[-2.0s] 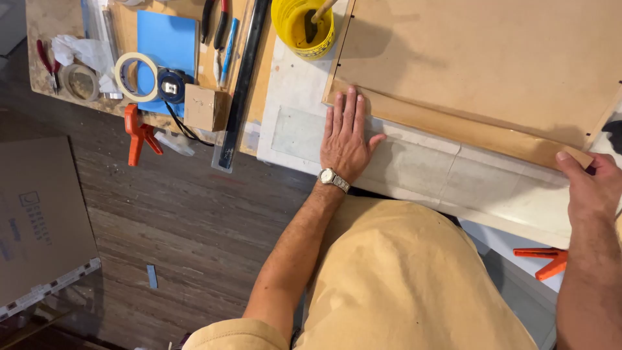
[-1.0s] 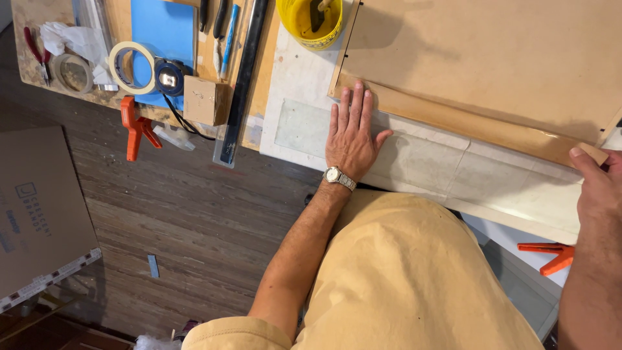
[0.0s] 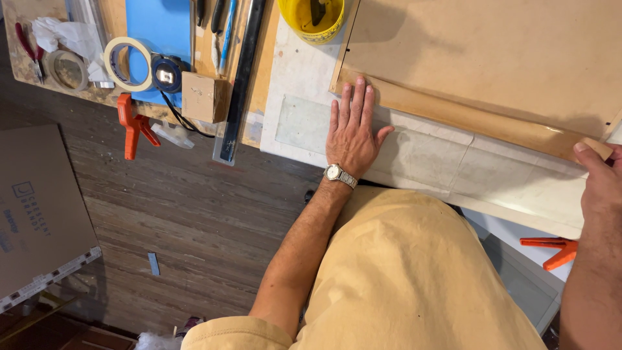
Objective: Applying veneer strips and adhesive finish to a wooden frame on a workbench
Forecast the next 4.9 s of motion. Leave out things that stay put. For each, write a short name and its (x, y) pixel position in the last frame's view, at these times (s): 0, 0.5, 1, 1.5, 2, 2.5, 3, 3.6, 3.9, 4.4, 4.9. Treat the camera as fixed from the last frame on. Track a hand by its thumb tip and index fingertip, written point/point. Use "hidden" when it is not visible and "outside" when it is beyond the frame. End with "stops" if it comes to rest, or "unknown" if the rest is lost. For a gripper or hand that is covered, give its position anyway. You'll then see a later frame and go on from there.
left hand: (394, 127)/(369, 87) (387, 122)/(361, 83) (390, 123)/(360, 85) (386, 126)/(362, 86) (471, 184)/(475, 137) (388, 135)/(364, 95) (445, 151)/(431, 110) (540, 212)/(558, 173) (500, 178)/(502, 136) (540, 195)/(563, 156) (581, 220)/(597, 175)
right hand: (581, 146)/(595, 145) (581, 145)/(593, 144) (578, 145)/(593, 145) (577, 145)/(594, 143) (579, 145)/(589, 139) (577, 144)/(594, 144) (574, 140)/(589, 141) (579, 143)/(592, 141) (580, 144)/(592, 143) outside outside

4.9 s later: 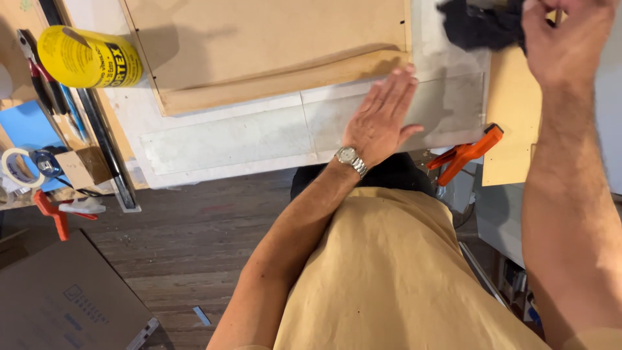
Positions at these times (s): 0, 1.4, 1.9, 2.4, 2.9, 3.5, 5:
long brown paper tape strip: (287, 83) (284, 80) (269, 85) stops
black cloth rag: (484, 25) (517, 49) (359, 79) (193, 85) (271, 71) (211, 79) (374, 67)
left hand: (425, 129)/(414, 81) (335, 120)/(317, 80) (163, 155)/(163, 156) (216, 237)/(219, 236) (208, 232)/(214, 229) (219, 208)/(220, 209) (253, 215)/(256, 211)
right hand: (539, 0)/(540, 21) (539, 42)/(552, 32) (353, 68)/(362, 62) (185, 115)/(176, 105) (266, 87)/(266, 80) (194, 99)/(196, 93) (368, 81)/(366, 71)

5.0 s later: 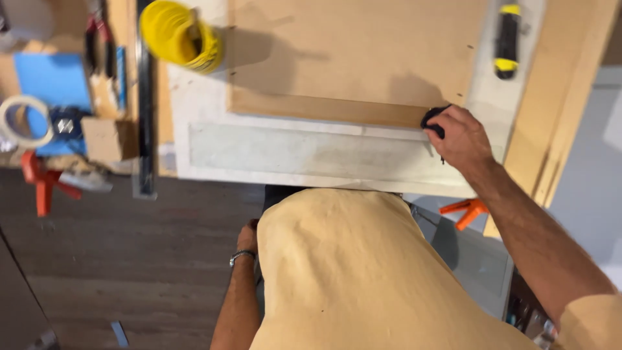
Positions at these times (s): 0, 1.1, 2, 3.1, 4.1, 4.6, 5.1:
wooden frame with brown backing board: (352, 56) (352, 56) (352, 56) (352, 56) (365, 40) (369, 38) (426, 42)
long brown paper tape strip: (345, 111) (345, 111) (345, 111) (345, 111) (355, 110) (361, 112) (385, 124)
black cloth rag: (435, 121) (407, 113) (451, 115) (374, 112) (517, 134) stops
left hand: (260, 223)/(260, 220) (255, 214)/(253, 215) (251, 230)/(249, 224) (227, 216)/(229, 216) (226, 73)/(222, 63) (177, 56)/(200, 53) (245, 4)/(249, 16)
right hand: (427, 130)/(429, 122) (399, 130)/(395, 124) (441, 115)/(445, 107) (363, 129)/(366, 123) (499, 45)/(497, 27) (528, 15)/(499, 14) (580, 73)/(573, 60)

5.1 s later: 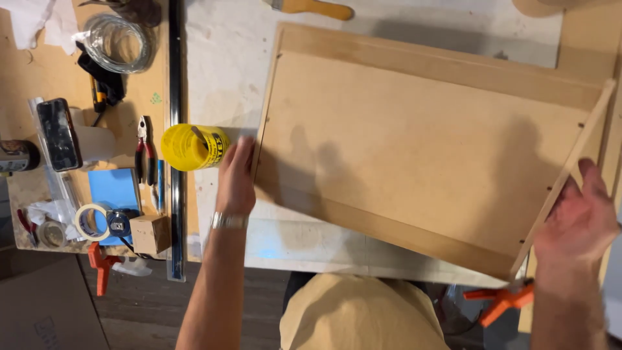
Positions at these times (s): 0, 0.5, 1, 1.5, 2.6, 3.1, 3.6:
wooden frame with brown backing board: (413, 151) (406, 183) (369, 177) (349, 178) (342, 141) (328, 138) (328, 138)
long brown paper tape strip: (379, 229) (330, 216) (288, 197) (274, 195) (277, 133) (268, 133) (268, 133)
left hand: (244, 140)/(253, 138) (330, 60)/(316, 52) (327, 51)/(315, 29) (301, 76)/(292, 67) (248, 258)/(237, 263) (250, 198)/(240, 210) (261, 303)/(254, 310)
right hand: (586, 184)/(579, 165) (461, 300)/(465, 284) (393, 312)/(389, 292) (359, 292)/(355, 270) (352, 217)/(346, 210) (325, 223)/(338, 218) (274, 194)/(281, 189)

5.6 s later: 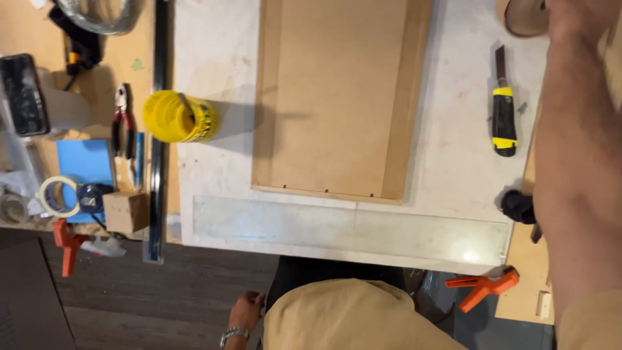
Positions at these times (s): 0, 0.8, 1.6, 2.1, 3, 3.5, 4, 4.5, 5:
roll of brown paper tape: hidden (328, 222) (344, 176) (366, 178) (366, 178) (365, 179) (355, 182) (374, 184) (454, 196)
left hand: (264, 294)/(263, 301) (289, 268)/(283, 205) (254, 176)/(251, 162) (262, 178)/(255, 175) (256, 184)/(258, 171) stops

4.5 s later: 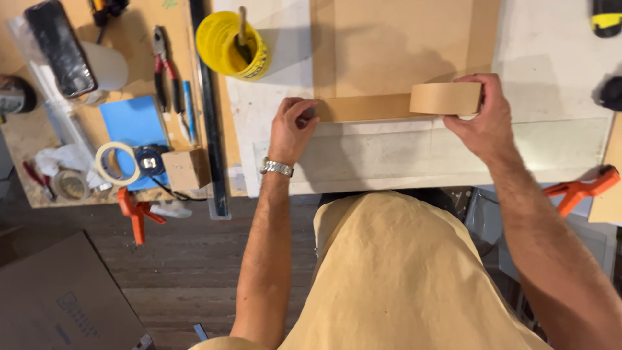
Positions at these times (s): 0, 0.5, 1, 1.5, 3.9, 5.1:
roll of brown paper tape: (446, 98) (548, 95) (557, 96) (564, 93) (558, 96) (558, 96)
left hand: (316, 119)/(316, 102) (314, 120)/(317, 101) (315, 119)/(318, 103) (314, 119)/(317, 102) (313, 119)/(315, 105) (326, 90)/(335, 77)
right hand: (447, 116)/(467, 82) (548, 116)/(564, 79) (559, 115)/(571, 80) (559, 118)/(598, 63) unknown

